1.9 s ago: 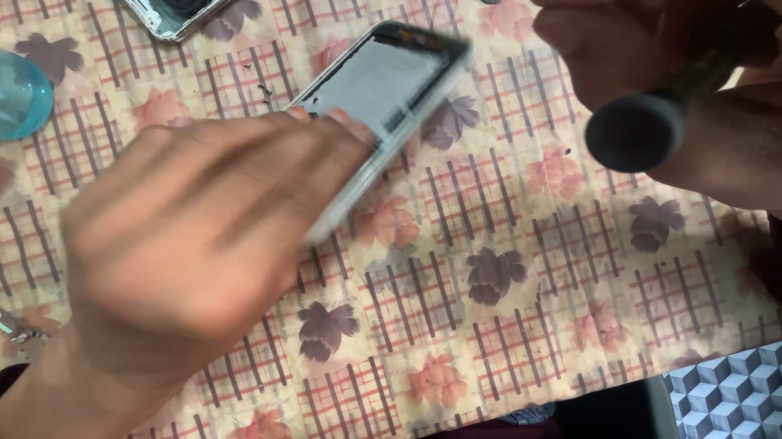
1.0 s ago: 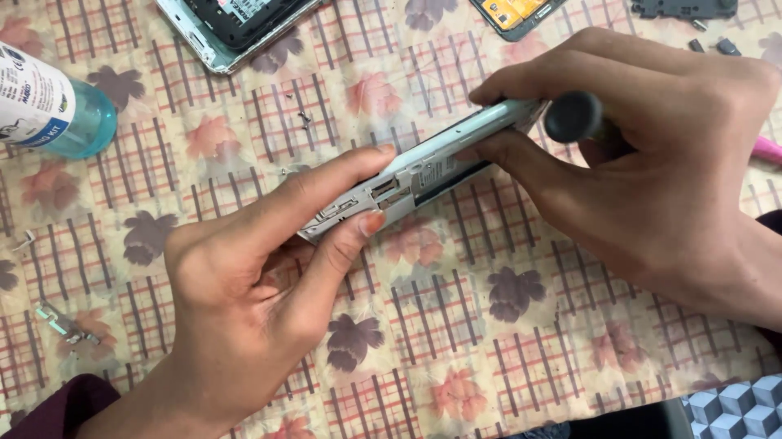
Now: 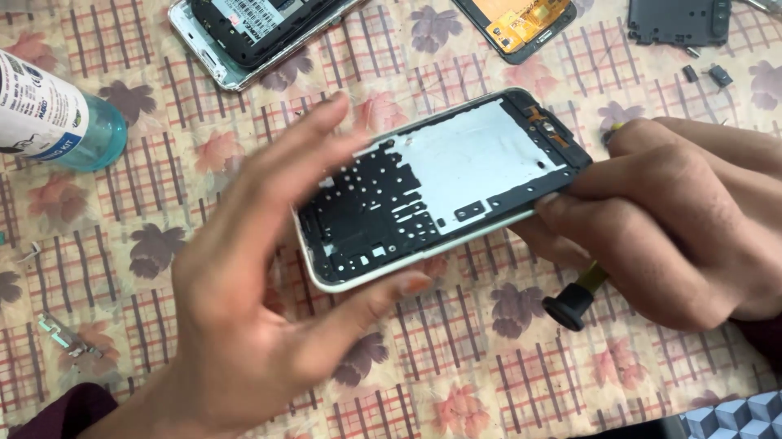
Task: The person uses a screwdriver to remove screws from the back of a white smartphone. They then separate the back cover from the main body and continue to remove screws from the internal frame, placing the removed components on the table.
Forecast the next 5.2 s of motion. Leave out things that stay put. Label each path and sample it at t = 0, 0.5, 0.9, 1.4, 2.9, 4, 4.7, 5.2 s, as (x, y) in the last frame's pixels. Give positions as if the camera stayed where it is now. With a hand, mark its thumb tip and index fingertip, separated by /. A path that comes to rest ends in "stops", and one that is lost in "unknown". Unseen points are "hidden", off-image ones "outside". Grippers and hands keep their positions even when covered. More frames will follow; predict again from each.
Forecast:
white phone housing frame: (446, 244) (415, 141) (449, 100) (488, 142) (437, 178) (456, 205) (451, 204) (428, 190)
black phone main body: (440, 185) (417, 128) (455, 128) (489, 175) (453, 185) (453, 222) (448, 227) (441, 211)
green and black screwdriver: (596, 274) (564, 248) (645, 121) (651, 110) (543, 233) (554, 339) (547, 339) (546, 275)
left hand: (410, 264)/(356, 140) (292, 172)/(338, 145) (337, 219)/(339, 177) (352, 242)/(366, 215) (348, 223)/(319, 103) (335, 217)/(357, 163) (325, 218)/(333, 150) (324, 190)/(310, 106)
right hand: (524, 222)/(558, 188) (492, 171)/(520, 156) (532, 147)/(562, 107) (580, 159)/(598, 176) (527, 178)/(459, 185) (528, 302)/(487, 259) (525, 294)/(485, 259) (512, 269)/(477, 161)

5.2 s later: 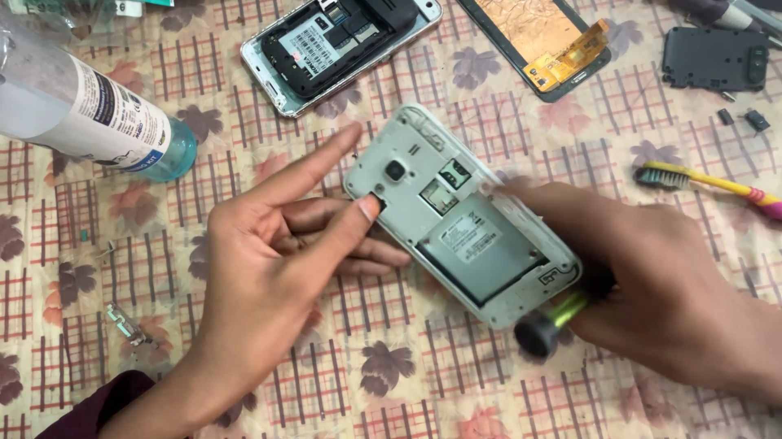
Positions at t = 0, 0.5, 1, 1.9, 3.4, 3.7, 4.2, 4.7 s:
white phone housing frame: (459, 217) (478, 216) (423, 283) (462, 305) (465, 259) stops
black phone main body: (470, 238) (487, 225) (459, 226) (497, 152) (487, 94) (510, 46) (490, 98) (523, 32)
green and black screwdriver: (572, 307) (670, 188) (590, 189) (639, 145) (576, 64) (620, 21) (577, 116) (634, 54)
small teal circuit board: hidden hidden (415, 205) (454, 141) (436, 98) (456, 54) (447, 82) (438, 109)
left hand: (362, 212)/(355, 135) (455, 320)/(448, 180) (456, 320)/(469, 290) (439, 362)/(436, 343) (455, 337)/(449, 218) (458, 335)/(454, 222) (458, 332)/(455, 233) (456, 337)/(456, 241)
right hand: (537, 299)/(507, 193) (591, 198)/(542, 187) (539, 232)/(531, 201) (569, 158)/(556, 127) (520, 122)/(550, 58) (531, 80)/(556, 35) (530, 149)/(524, 51) (599, 80)/(621, 38)

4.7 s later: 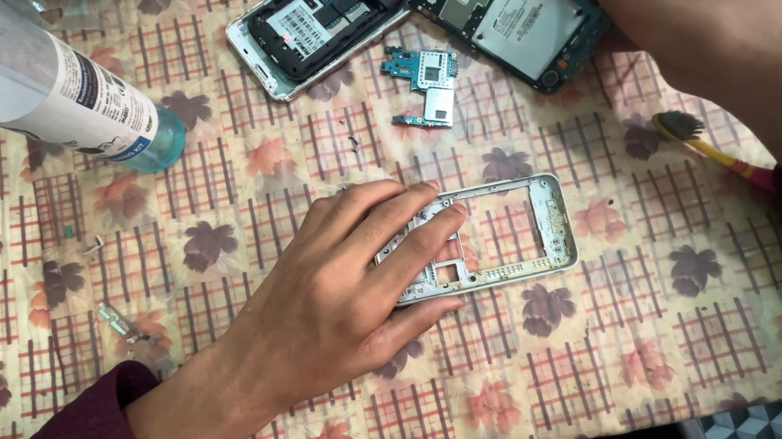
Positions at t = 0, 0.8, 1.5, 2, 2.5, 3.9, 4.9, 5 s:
white phone housing frame: (467, 240) (468, 243) (468, 243) (469, 244) (464, 238) (458, 241) (450, 237) (449, 234)
black phone main body: (503, 18) (500, 32) (498, 22) (499, 25) (516, 55) stops
green and black screwdriver: (611, 37) (592, 86) hidden hidden (645, 72) (625, 237) (603, 275) (596, 247)
left hand: (455, 317)/(452, 222) (457, 315)/(453, 220) (456, 318)/(453, 223) (455, 319)/(450, 224) (457, 330)/(446, 198) (451, 338)/(446, 214) (454, 318)/(440, 242) (452, 316)/(437, 241)
right hand: (580, 63)/(598, 22) (591, 91)/(557, 71) (571, 95)/(586, 45) (558, 83)/(593, 68) (599, 6)/(579, 95) (602, 243)/(581, 237) (547, 293)/(553, 268) (537, 275)/(540, 240)

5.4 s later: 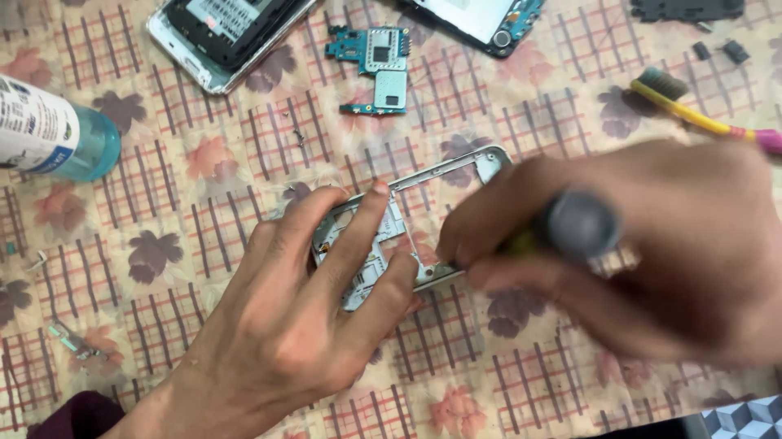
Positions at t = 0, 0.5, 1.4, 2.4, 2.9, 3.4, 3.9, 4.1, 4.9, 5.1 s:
white phone housing frame: (413, 227) (419, 243) (421, 254) (428, 264) (432, 263) (434, 265) (427, 268) (429, 261) (451, 240) (443, 245)
green and black screwdriver: (532, 241) (622, 129) (571, 189) (561, 137) (587, 141) (583, 129) (579, 200) (590, 208) (637, 271) (643, 283)
left hand: (383, 274)/(396, 236) (396, 269)/(396, 190) (400, 281)/(408, 201) (388, 304)/(406, 208) (394, 311)/(412, 210) (394, 315)/(410, 212) (398, 320)/(412, 218) (398, 316)/(403, 214) (397, 320)/(407, 252) (383, 328)/(398, 269)
right hand: (501, 286)/(485, 240) (518, 179)/(501, 154) (505, 206)/(481, 157) (503, 196)/(477, 133) (506, 184)/(482, 153) (516, 183)/(503, 162) (491, 232)/(491, 159) (506, 230)/(503, 170) (590, 277)/(559, 225) (610, 289)/(583, 234)

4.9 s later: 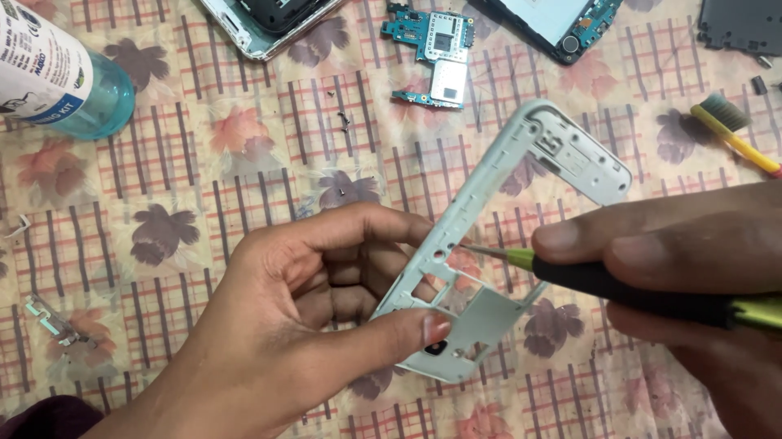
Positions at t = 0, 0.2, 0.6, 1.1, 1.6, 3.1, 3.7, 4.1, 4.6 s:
white phone housing frame: (489, 250) (478, 254) (455, 224) (452, 241) (458, 241) (457, 267) (459, 255) (462, 247) (464, 247)
green and black screwdriver: (684, 302) (682, 314) (698, 234) (679, 219) (673, 218) (634, 222) (646, 322) (633, 361) (646, 320)
left hand: (428, 330)/(436, 257) (408, 336)/(425, 273) (406, 302)/(415, 224) (416, 304)/(427, 241) (422, 302)/(428, 241) (426, 308)/(417, 255) (420, 302)/(433, 262) (423, 295)/(435, 259) (431, 300)/(432, 256)
right hand: (624, 302)/(611, 247) (638, 315)/(630, 259) (708, 266)/(714, 186) (621, 228)/(625, 162) (606, 229)/(599, 161) (551, 237)/(586, 159) (578, 289)/(574, 239) (543, 333)/(587, 294) (589, 266)/(573, 258)

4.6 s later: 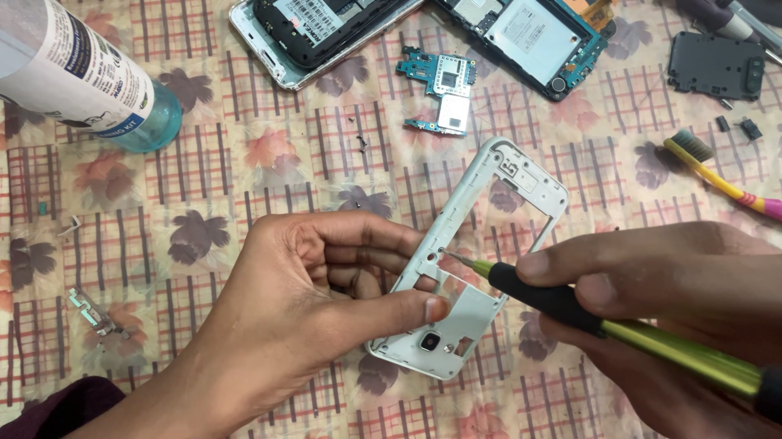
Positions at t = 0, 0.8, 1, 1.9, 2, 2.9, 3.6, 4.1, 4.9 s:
white phone housing frame: (464, 261) (456, 275) (455, 274) (456, 240) (445, 222) (443, 163) (424, 217) (442, 222) (441, 221)
green and black screwdriver: (635, 338) (631, 331) (612, 344) (648, 270) (646, 254) (523, 283) (638, 231) (637, 214) (618, 218)
left hand: (435, 307)/(435, 270) (431, 310)/(438, 280) (429, 306)/(436, 272) (426, 291)/(426, 252) (414, 278)/(413, 243) (391, 249)/(402, 204) (421, 280)/(393, 292) (443, 301)/(434, 286) (446, 296)/(438, 282)
right hand: (581, 285)/(566, 278) (532, 307)/(552, 278) (531, 327)/(548, 288) (569, 275)/(587, 230) (577, 274)/(580, 232) (485, 285)/(494, 251) (589, 269)/(610, 242) (581, 226)/(562, 183) (564, 241)/(554, 204)

